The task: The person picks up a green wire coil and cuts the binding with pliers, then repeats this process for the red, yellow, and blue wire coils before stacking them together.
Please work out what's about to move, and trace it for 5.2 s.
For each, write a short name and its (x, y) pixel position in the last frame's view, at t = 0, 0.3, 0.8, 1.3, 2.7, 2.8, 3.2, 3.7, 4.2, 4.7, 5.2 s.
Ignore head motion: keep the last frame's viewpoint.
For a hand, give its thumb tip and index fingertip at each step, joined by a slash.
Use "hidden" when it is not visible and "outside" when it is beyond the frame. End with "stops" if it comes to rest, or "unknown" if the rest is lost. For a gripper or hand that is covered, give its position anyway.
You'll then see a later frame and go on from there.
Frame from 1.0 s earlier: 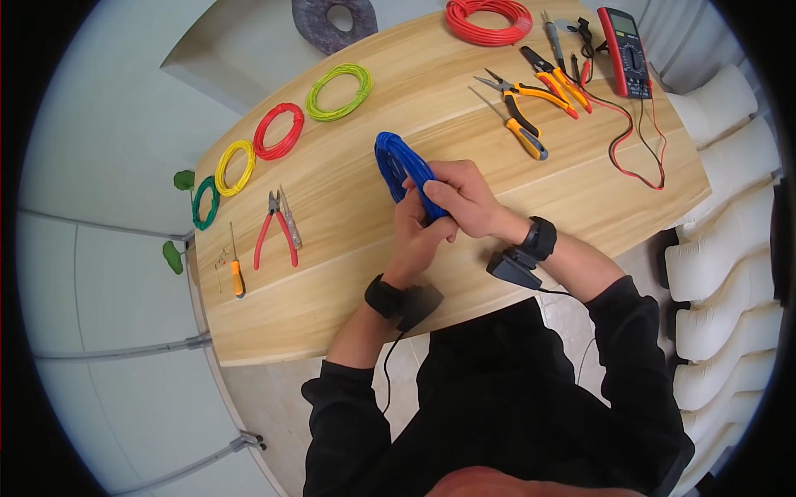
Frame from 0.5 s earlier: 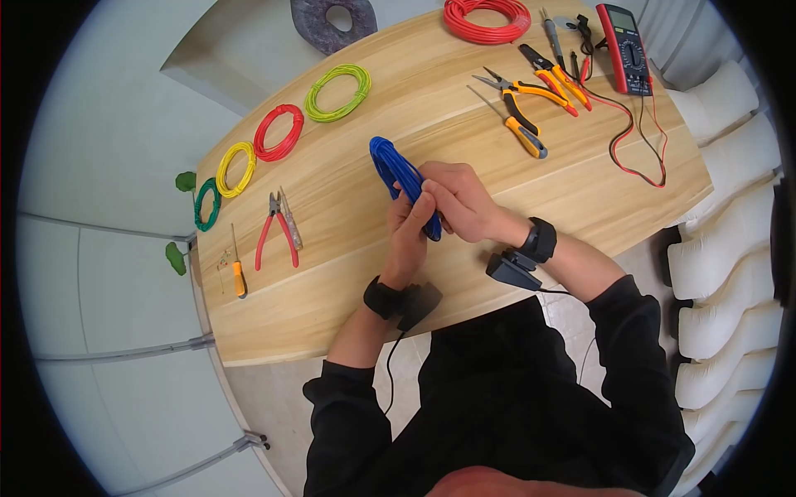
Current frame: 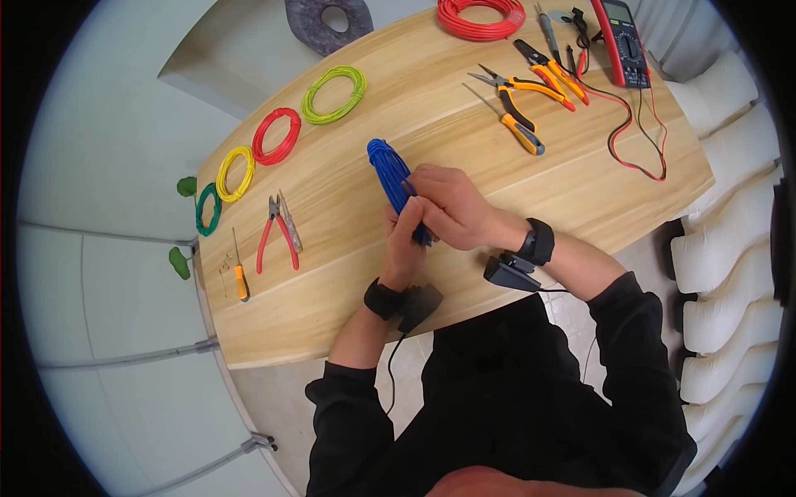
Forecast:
blue wire coil: (399, 191) (399, 191) (397, 186) (387, 168) (425, 177) (426, 176) (422, 179) stops
left hand: (403, 201)/(425, 204) (390, 197)/(421, 213) (408, 196)/(417, 201) (359, 174)/(380, 169) (367, 173)/(396, 173) (368, 173)/(396, 174) (363, 172)/(392, 187) (353, 170)/(380, 194) (357, 169)/(381, 197) (357, 164)/(379, 191) (364, 170)/(391, 182)
right hand: (420, 199)/(425, 203) (414, 200)/(407, 192) (414, 185)/(398, 190) (411, 189)/(405, 188) (403, 220)/(421, 211) (402, 220)/(420, 211) (406, 220)/(415, 214) (420, 208)/(413, 210) (421, 209)/(409, 212) stops

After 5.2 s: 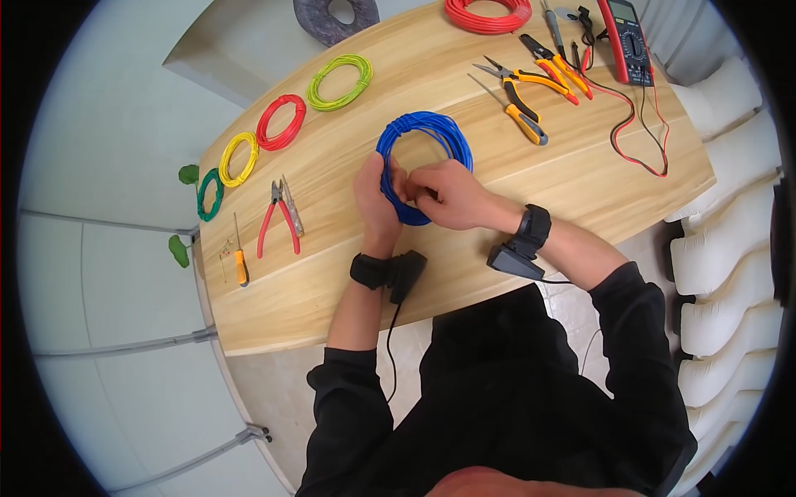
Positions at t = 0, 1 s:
blue wire coil: (424, 166) (411, 139)
left hand: (369, 152)/(395, 166) (386, 155)/(408, 150)
right hand: (425, 196)/(409, 194) (414, 167)/(398, 154)

